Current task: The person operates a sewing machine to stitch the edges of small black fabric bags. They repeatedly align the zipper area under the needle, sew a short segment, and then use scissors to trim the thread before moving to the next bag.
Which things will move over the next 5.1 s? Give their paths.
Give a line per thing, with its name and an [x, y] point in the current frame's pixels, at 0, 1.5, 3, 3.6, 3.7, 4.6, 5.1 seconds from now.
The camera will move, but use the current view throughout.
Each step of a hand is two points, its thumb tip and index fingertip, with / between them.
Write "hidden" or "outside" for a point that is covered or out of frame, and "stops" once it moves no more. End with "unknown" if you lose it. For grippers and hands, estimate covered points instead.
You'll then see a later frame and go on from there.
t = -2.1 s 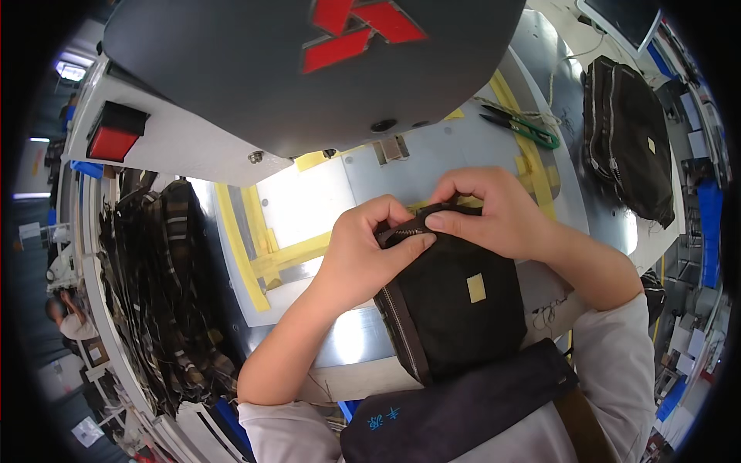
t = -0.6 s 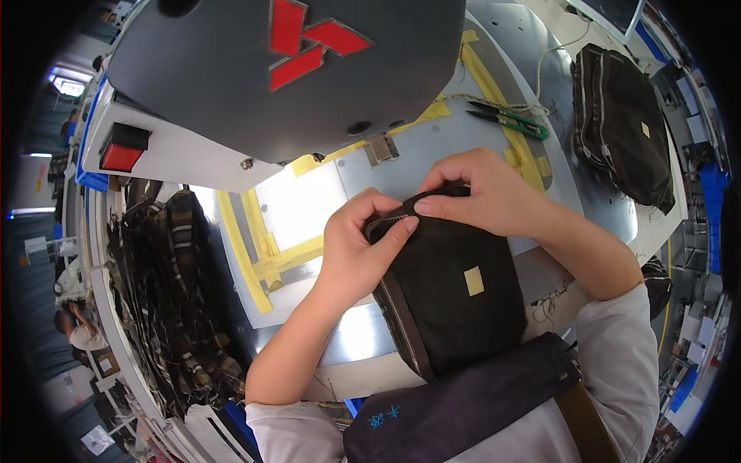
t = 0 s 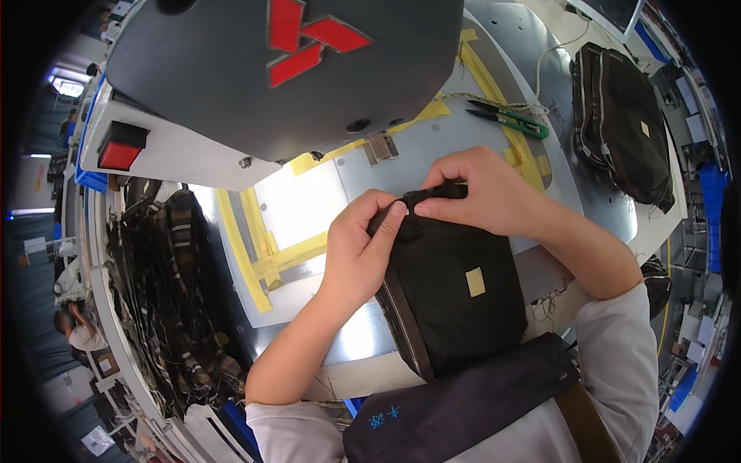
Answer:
black zippered fabric bag: [452, 287] [441, 293] [448, 287] [441, 269] [438, 263] [437, 242] [441, 251]
left hand: [400, 207]/[398, 214] [411, 250]/[409, 238] [406, 215]/[393, 221] [368, 177]/[361, 177] [369, 171]/[361, 170] [362, 161]/[365, 151] [361, 186]/[378, 164]
right hand: [424, 213]/[431, 202] [437, 255]/[439, 254] [415, 202]/[419, 197] [397, 171]/[406, 160] [396, 164]/[405, 154] [394, 138]/[399, 135] [395, 141]/[406, 141]

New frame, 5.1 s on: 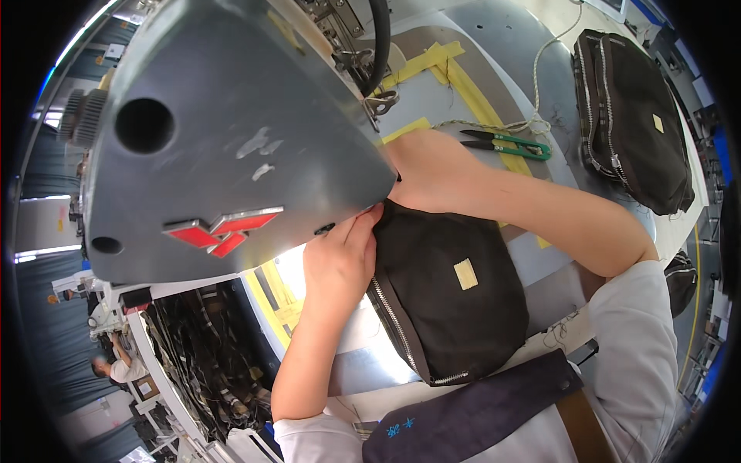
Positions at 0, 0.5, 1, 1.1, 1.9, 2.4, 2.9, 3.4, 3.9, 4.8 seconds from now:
left hand: [363, 232]/[376, 209] [364, 231]/[378, 208] [390, 233]/[388, 198] [391, 233]/[387, 198] [393, 238]/[389, 199] [378, 241]/[378, 210] [367, 227]/[374, 210] [363, 238]/[377, 212] [361, 235]/[375, 211] [359, 222]/[369, 198]
right hand: [391, 181]/[403, 177] [386, 171]/[389, 158] [387, 180]/[392, 169] [386, 178]/[390, 170] [415, 200]/[405, 186] [423, 210]/[415, 197] [418, 212]/[416, 201] [421, 211]/[408, 191] [422, 207]/[409, 189] [416, 191]/[404, 176]

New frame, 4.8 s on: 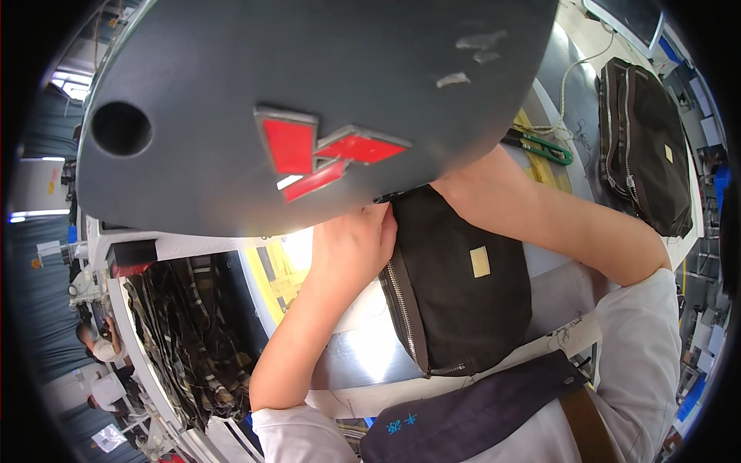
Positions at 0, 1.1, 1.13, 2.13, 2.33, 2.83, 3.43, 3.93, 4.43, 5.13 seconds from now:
left hand: [378, 207]/[393, 184] [376, 202]/[389, 178] [376, 202]/[390, 178] [381, 228]/[406, 199] [381, 231]/[412, 200] [381, 227]/[410, 195] [380, 213]/[407, 184] [378, 210]/[403, 184] [376, 208]/[403, 182] [379, 214]/[405, 187]
right hand: [442, 183]/[431, 166] [437, 176]/[434, 166] [437, 176]/[433, 167] [443, 200]/[426, 173] [444, 201]/[427, 176] [445, 197]/[430, 173] [444, 185]/[431, 168] [445, 182]/[431, 165] [441, 180]/[424, 156] [443, 186]/[423, 159]

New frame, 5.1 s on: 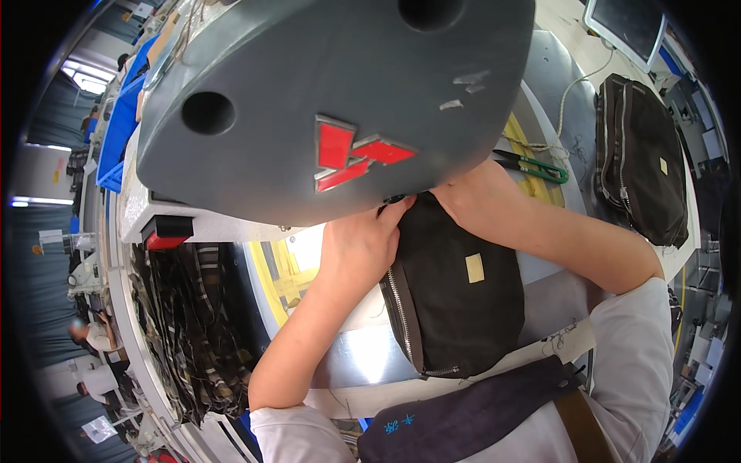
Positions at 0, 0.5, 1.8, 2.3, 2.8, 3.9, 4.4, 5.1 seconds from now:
black zippered fabric bag: [454, 282] [474, 287] [471, 345] [472, 344] [477, 352] [452, 352] stops
green thread snips: [531, 167] [531, 167] [447, 216] [440, 228] [491, 182] stops
left hand: [384, 220]/[409, 195] [416, 222]/[429, 199] [435, 303]/[444, 279] [434, 304]/[444, 278] [430, 301]/[429, 254] [420, 323]/[412, 333] [419, 324]/[413, 329] [411, 336]/[420, 332]
right hand: [445, 196]/[426, 170] [461, 203]/[446, 190] [454, 230]/[462, 215] [444, 240]/[457, 226] [448, 298]/[455, 277] [459, 339]/[454, 351] [457, 338]/[466, 341] [463, 351]/[470, 357]

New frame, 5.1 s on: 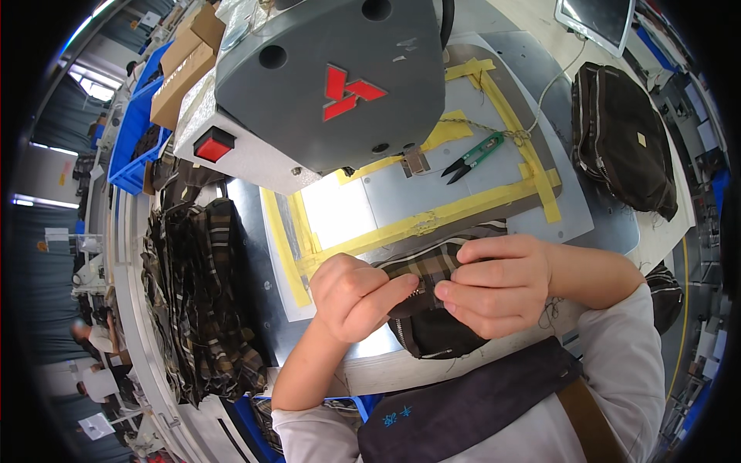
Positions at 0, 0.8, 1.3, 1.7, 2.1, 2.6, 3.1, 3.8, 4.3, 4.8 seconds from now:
black zippered fabric bag: [443, 295] [449, 307] [427, 283] [419, 283] [423, 286] [425, 287] [410, 289] [442, 300] [446, 303] [583, 140]
left hand: [406, 290]/[412, 276] [395, 254]/[387, 262] [392, 247]/[395, 237] [379, 255]/[386, 240] [384, 249]/[393, 236] [393, 248]/[394, 227] [365, 247]/[374, 234] [392, 256]/[385, 246] [413, 259]/[401, 249] [418, 272]/[387, 206]
right hand: [454, 298]/[461, 302] [430, 277]/[439, 260] [430, 259]/[446, 251] [436, 256]/[455, 257] [433, 250]/[444, 252] [432, 253]/[448, 252] [425, 270]/[403, 238] [438, 234]/[433, 236] [421, 230]/[419, 230] [630, 141]/[616, 138]

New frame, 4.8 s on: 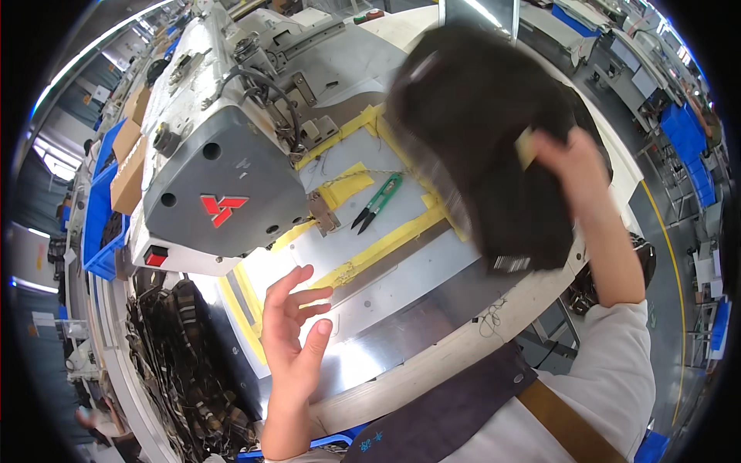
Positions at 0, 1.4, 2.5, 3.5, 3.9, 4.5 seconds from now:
black zippered fabric bag: [486, 150] [533, 129] stops
black zippered fabric bag: hidden [134, 384] [383, 326] [361, 333] [362, 334] [362, 342]
green thread snips: [377, 201] [428, 169] [411, 176] stops
left hand: [330, 321]/[298, 270] [122, 403]/[122, 400] [340, 283]/[322, 262] [331, 277]/[325, 264] [329, 280]/[327, 276] [345, 299]/[332, 291]
right hand: [528, 136]/[518, 137] [467, 176]/[458, 164] [357, 276]/[378, 278] [347, 269]/[342, 259] [344, 265]/[342, 262] [353, 292]/[352, 288]

